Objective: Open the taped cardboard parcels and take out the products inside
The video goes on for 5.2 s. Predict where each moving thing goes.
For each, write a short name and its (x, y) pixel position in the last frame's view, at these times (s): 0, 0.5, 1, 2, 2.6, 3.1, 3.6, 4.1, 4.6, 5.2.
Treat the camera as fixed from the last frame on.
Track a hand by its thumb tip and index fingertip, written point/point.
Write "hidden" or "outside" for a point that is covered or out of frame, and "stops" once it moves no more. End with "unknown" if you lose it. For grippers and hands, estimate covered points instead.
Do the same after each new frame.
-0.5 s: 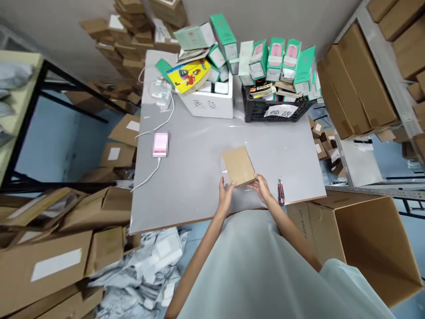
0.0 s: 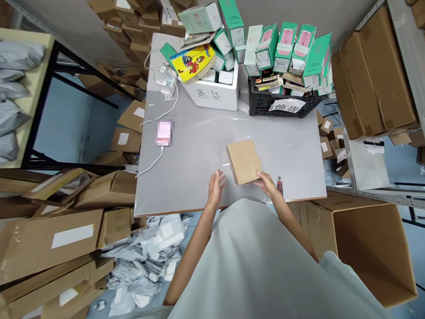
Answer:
small taped cardboard parcel: (244, 162) (243, 173) (235, 180) (234, 179) (235, 180) (235, 172) (235, 170) (235, 171) (236, 170) (232, 172)
red and black utility knife: (280, 186) (280, 186) (280, 186) (230, 187) (261, 174) (269, 184) stops
left hand: (216, 171)/(221, 169) (227, 172)/(223, 165) (222, 186)/(222, 183) (222, 189)/(223, 174) (224, 190)/(224, 174) (222, 178)/(215, 164) (218, 174)/(219, 169) (220, 174)/(219, 168) (215, 172)/(219, 171) (225, 178)/(217, 164)
right hand: (255, 172)/(251, 171) (250, 188)/(256, 169) (256, 189)/(269, 173) (233, 189)/(233, 182) (261, 175)/(264, 177) (248, 179)/(250, 172) (250, 172)/(253, 165) (250, 174)/(252, 167) (253, 171)/(249, 170) (245, 176)/(245, 171)

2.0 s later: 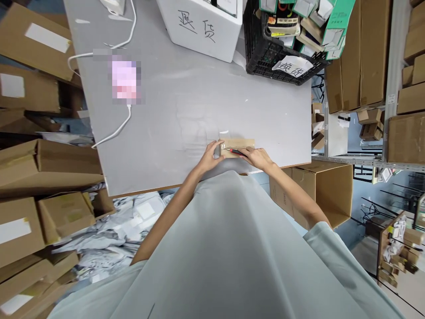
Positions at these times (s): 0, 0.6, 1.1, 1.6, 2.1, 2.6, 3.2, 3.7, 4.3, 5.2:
small taped cardboard parcel: (237, 147) (238, 147) (236, 139) (241, 136) (242, 137) (244, 136) (238, 138) (242, 138) (245, 150) (244, 148)
red and black utility knife: (240, 153) (269, 140) (278, 149) (278, 149) (278, 149) (278, 149) (278, 149) (278, 149) (272, 152) (247, 147)
left hand: (224, 157)/(223, 142) (226, 158)/(224, 141) (225, 145)/(211, 130) (225, 139)/(220, 135) (228, 139)/(221, 133) (226, 136)/(224, 136) (237, 143)/(222, 128) (226, 145)/(223, 135) (234, 158)/(221, 141) (236, 156)/(235, 142)
right hand: (241, 156)/(237, 149) (265, 142)/(265, 145) (251, 147)/(249, 140) (259, 138)/(256, 133) (259, 140)/(256, 134) (263, 137)/(254, 137) (252, 143)/(247, 138) (258, 147)/(259, 142) (267, 153)/(271, 151) (251, 148)/(245, 148)

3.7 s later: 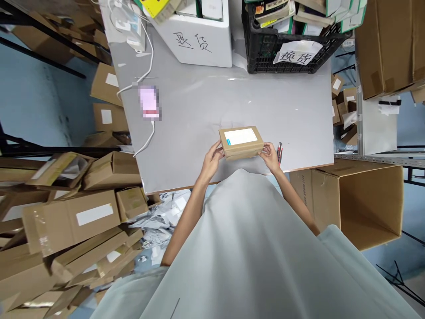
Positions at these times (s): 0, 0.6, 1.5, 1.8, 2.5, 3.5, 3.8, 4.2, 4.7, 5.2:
small taped cardboard parcel: (241, 142) (249, 153) (246, 151) (246, 151) (251, 152) (277, 143) (273, 145) (272, 144) (275, 142) (275, 142)
red and black utility knife: (280, 152) (279, 154) (242, 152) (240, 154) (283, 149) (300, 149) (294, 144) (292, 144) (277, 153) (277, 152)
left hand: (223, 151)/(222, 140) (237, 161)/(224, 145) (238, 160)/(238, 145) (238, 160)/(238, 145) (238, 160)/(236, 146) (269, 155)/(270, 132) (271, 158)/(263, 137) (264, 141)/(261, 139) stops
right hand: (257, 150)/(262, 144) (276, 154)/(281, 152) (249, 152)/(246, 151) (247, 154)/(244, 154) (286, 150)/(279, 152) (292, 154)/(296, 149) (288, 150)/(292, 144) (286, 150)/(288, 143) (278, 159)/(275, 151) (278, 159)/(275, 150)

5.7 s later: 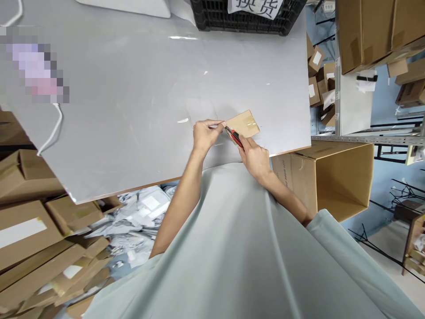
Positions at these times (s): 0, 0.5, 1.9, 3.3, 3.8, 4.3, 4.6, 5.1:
small taped cardboard parcel: (241, 126) (242, 128) (247, 125) (249, 127) (248, 127) (240, 130) (219, 140) (229, 142)
red and black utility knife: (235, 138) (234, 138) (260, 126) (269, 136) (261, 127) (276, 138) (258, 136) (250, 132)
left hand: (224, 124)/(224, 123) (224, 125)/(225, 124) (253, 137)/(254, 122) (252, 139)/(254, 125) (253, 138)/(254, 124) (242, 143)/(240, 120) (206, 155)/(198, 133) (215, 151)/(208, 139)
right hand: (241, 147)/(239, 135) (243, 151)/(236, 141) (265, 136)/(260, 124) (274, 146)/(269, 135) (268, 142)/(262, 129) (276, 146)/(278, 138) (254, 139)/(257, 138) (251, 139)/(250, 134)

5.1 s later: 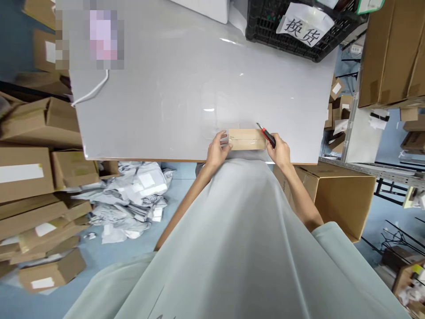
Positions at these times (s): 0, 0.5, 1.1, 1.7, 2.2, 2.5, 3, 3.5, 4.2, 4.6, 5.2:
small taped cardboard parcel: (246, 140) (246, 139) (245, 138) (253, 141) (245, 142) (266, 133) (258, 129) (261, 127) (261, 132) (258, 129) (257, 129)
red and black utility knife: (268, 136) (242, 141) (239, 138) (285, 145) (291, 149) (306, 148) (265, 138) (259, 140) (267, 153) (282, 137) (283, 132)
left hand: (230, 146)/(227, 133) (231, 145)/(230, 133) (232, 144)/(231, 133) (234, 146)/(235, 134) (259, 152)/(266, 135) (257, 146)/(260, 121) (243, 129)/(243, 121) (248, 125)/(248, 125) (252, 128)/(249, 127) (251, 132)/(244, 121) (251, 134)/(244, 121)
right hand: (267, 142)/(267, 138) (246, 143)/(246, 142) (246, 140)/(243, 140) (285, 148)/(284, 147) (294, 153)/(290, 153) (300, 150)/(297, 148) (263, 144)/(261, 137) (260, 147)/(258, 138) (268, 160)/(266, 154) (273, 140)/(276, 134) (271, 129)/(272, 135)

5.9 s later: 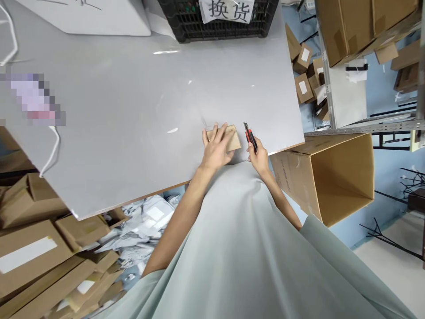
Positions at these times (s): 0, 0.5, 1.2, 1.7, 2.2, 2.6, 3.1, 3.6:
small taped cardboard parcel: (226, 139) (229, 137) (229, 140) (230, 140) (226, 137) (216, 144) (204, 143) (208, 146)
red and black utility knife: (251, 138) (244, 141) (246, 150) (243, 141) (273, 160) (261, 133) (259, 138) (259, 138)
left hand: (235, 151)/(234, 131) (238, 147)/(235, 131) (241, 148)/(235, 134) (243, 148)/(236, 136) (239, 144)/(227, 129) (214, 156)/(194, 133) (197, 157)/(183, 145) (198, 158)/(195, 154)
right hand: (249, 142)/(248, 138) (246, 149)/(247, 139) (249, 158)/(251, 146) (246, 150)/(246, 136) (272, 163)/(273, 157) (260, 142)/(264, 133) (220, 143)/(221, 128) (220, 141)/(218, 127)

